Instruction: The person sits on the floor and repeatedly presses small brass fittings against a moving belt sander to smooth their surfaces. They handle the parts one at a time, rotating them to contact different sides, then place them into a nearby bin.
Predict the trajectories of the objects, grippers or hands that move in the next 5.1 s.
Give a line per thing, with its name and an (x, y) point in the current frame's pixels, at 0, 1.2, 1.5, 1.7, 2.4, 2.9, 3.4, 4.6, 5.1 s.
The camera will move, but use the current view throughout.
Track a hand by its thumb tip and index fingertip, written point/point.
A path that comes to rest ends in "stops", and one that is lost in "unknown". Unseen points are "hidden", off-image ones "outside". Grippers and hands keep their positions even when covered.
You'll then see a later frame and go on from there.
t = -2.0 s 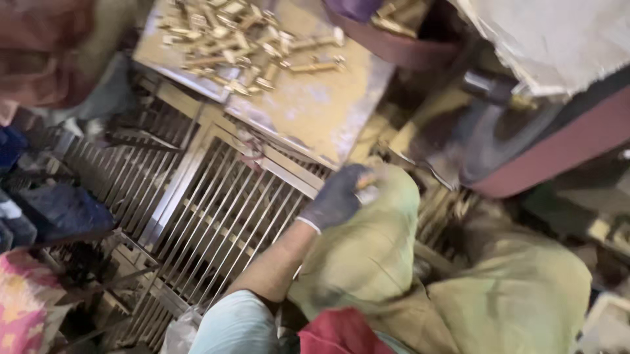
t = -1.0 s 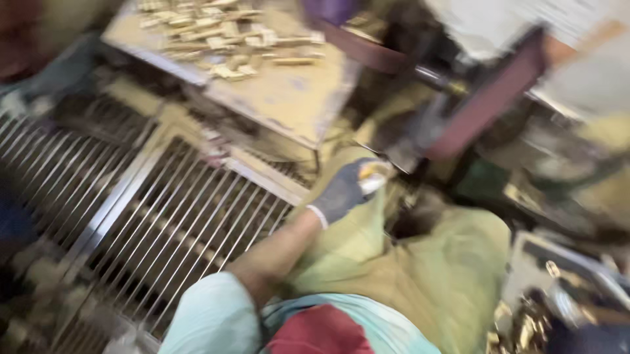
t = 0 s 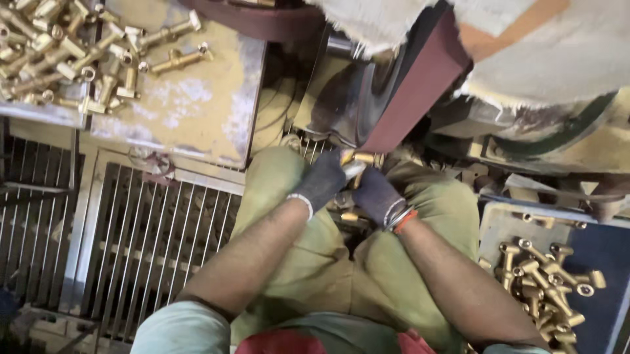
brass fitting with T-shaped ends: (356, 185) (360, 183) (363, 176) (365, 180) (355, 186) (371, 187) (383, 218) (363, 185) (362, 186)
left hand: (361, 164)/(359, 156) (364, 162)/(368, 160) (365, 151)/(369, 153) (366, 157)/(367, 155) (358, 155)/(362, 157) (367, 179)/(370, 160) (392, 224)/(386, 195) (366, 167)/(367, 156) (363, 160)/(366, 163)
right hand: (339, 197)/(339, 178) (345, 194)/(342, 173) (355, 176)/(348, 162) (354, 190)/(348, 175) (350, 194)/(346, 180) (362, 203)/(357, 191) (370, 229)/(366, 210) (351, 196)/(355, 172) (347, 193)/(344, 177)

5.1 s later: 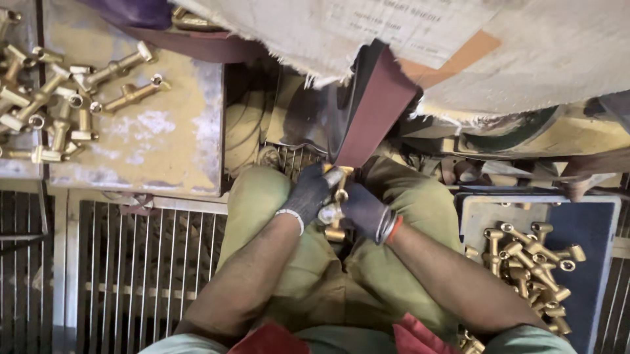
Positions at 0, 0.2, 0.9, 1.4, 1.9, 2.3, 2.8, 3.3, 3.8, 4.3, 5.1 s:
brass fitting with T-shaped ends: (340, 199) (340, 193) (339, 193) (373, 238) (372, 288) (342, 199) (335, 197) (344, 204) (337, 194) (338, 197) (336, 200)
left hand: (339, 171)/(342, 172) (336, 169)/(341, 166) (334, 166)/(338, 165) (387, 266)/(382, 228) (369, 279)/(367, 244) (343, 183)/(347, 177) (338, 174)/(339, 168) (338, 191)/(338, 176) (332, 163)/(337, 167) (338, 177)/(340, 169) (333, 175)/(337, 170)
right hand: (323, 210)/(319, 193) (326, 205)/(319, 194) (332, 201)/(332, 189) (363, 243)/(357, 232) (350, 305)/(352, 270) (334, 211)/(328, 194) (331, 202)/(323, 188) (333, 220)/(334, 204) (327, 198)/(321, 187) (324, 208)/(320, 188) (322, 210)/(317, 192)

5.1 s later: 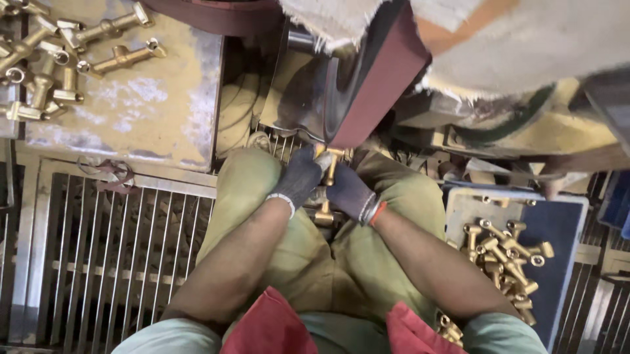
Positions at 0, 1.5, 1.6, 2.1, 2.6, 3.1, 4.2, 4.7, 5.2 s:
brass fitting with T-shaped ends: (329, 184) (364, 239) (367, 215) (334, 179) (331, 179) (328, 182) (403, 280) (367, 202) (327, 181)
left hand: (328, 159)/(331, 155) (381, 268)/(374, 226) (375, 240)/(371, 205) (337, 151)/(340, 151) (331, 153)/(332, 151) (328, 158)/(329, 155) (393, 298)/(402, 254) (355, 207)/(363, 182) (330, 156)/(331, 153)
right hand: (316, 192)/(312, 174) (351, 253)/(340, 227) (347, 228)/(342, 208) (318, 192)/(315, 174) (325, 186)/(320, 177) (317, 192)/(316, 173) (389, 238)/(370, 219) (348, 216)/(343, 201) (318, 190)/(312, 174)

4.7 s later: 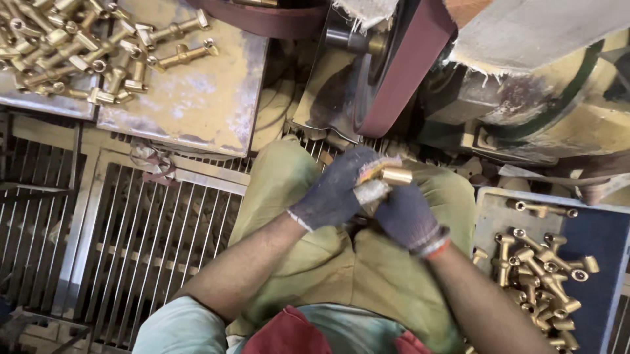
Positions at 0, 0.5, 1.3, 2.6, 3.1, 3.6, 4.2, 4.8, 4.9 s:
brass fitting with T-shaped ends: (392, 183) (353, 166) (439, 228) (399, 145) (441, 177) (394, 137) (398, 148) (399, 227) (421, 223)
left hand: (380, 184)/(389, 161) (357, 143)/(358, 141) (382, 225)/(389, 184) (370, 146)/(373, 138) (385, 178)/(387, 176) (369, 143)/(370, 144) (374, 151)/(371, 144) (368, 204)/(384, 179) (375, 210)/(392, 177)
right hand: (372, 198)/(368, 184) (343, 174)/(339, 159) (458, 253)/(416, 211) (403, 132)/(388, 137) (416, 176)/(411, 165) (402, 112)/(391, 129) (414, 126)/(395, 133) (434, 252)/(386, 213) (498, 260)/(418, 210)

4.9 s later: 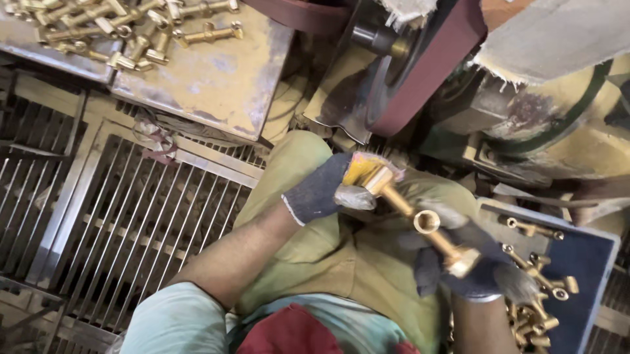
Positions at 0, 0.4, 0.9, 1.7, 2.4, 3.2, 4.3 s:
brass fitting with T-shaped ends: (422, 219) (464, 211) (397, 161) (425, 176) (410, 154) (417, 187) (194, 58)
brass fitting with T-shaped ends: (533, 228) (533, 228) (533, 228) (533, 228) (533, 228) (533, 228) (551, 218)
left hand: (379, 206)/(398, 177) (409, 203)/(418, 165) (369, 150)/(370, 152) (382, 170)/(383, 147) (380, 146)/(381, 147) (370, 177)/(377, 155) (252, 134)/(262, 131)
right hand: (493, 254)/(421, 207) (512, 195)/(442, 178) (405, 128)/(392, 138) (454, 156)/(413, 155) (414, 124)/(403, 128) (394, 176)/(394, 166) (549, 222)/(543, 209)

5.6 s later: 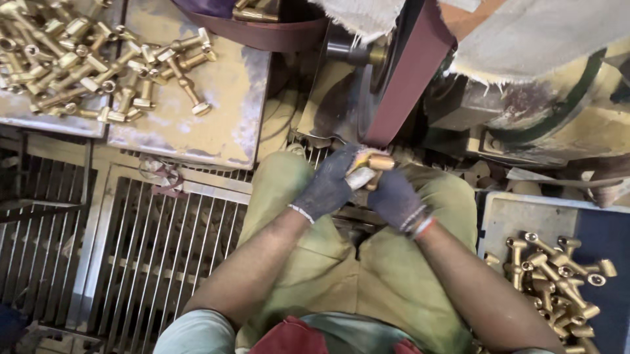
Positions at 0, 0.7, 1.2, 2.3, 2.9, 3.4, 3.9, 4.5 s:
brass fitting with T-shaped ends: (374, 177) (366, 174) (359, 173) (367, 165) (377, 168) (369, 179) (384, 191) (356, 176)
left hand: (367, 171)/(373, 152) (358, 164)/(358, 152) (355, 151)/(359, 153) (362, 153)/(368, 155) (367, 158)/(368, 146) (364, 153)/(364, 145) (372, 188)/(380, 167) (353, 154)/(356, 157)
right hand: (362, 192)/(357, 183) (349, 194)/(348, 180) (352, 189)/(347, 175) (353, 184)/(350, 164) (360, 189)/(361, 182) (359, 189)/(356, 179) (374, 202)/(371, 192) (347, 190)/(342, 176)

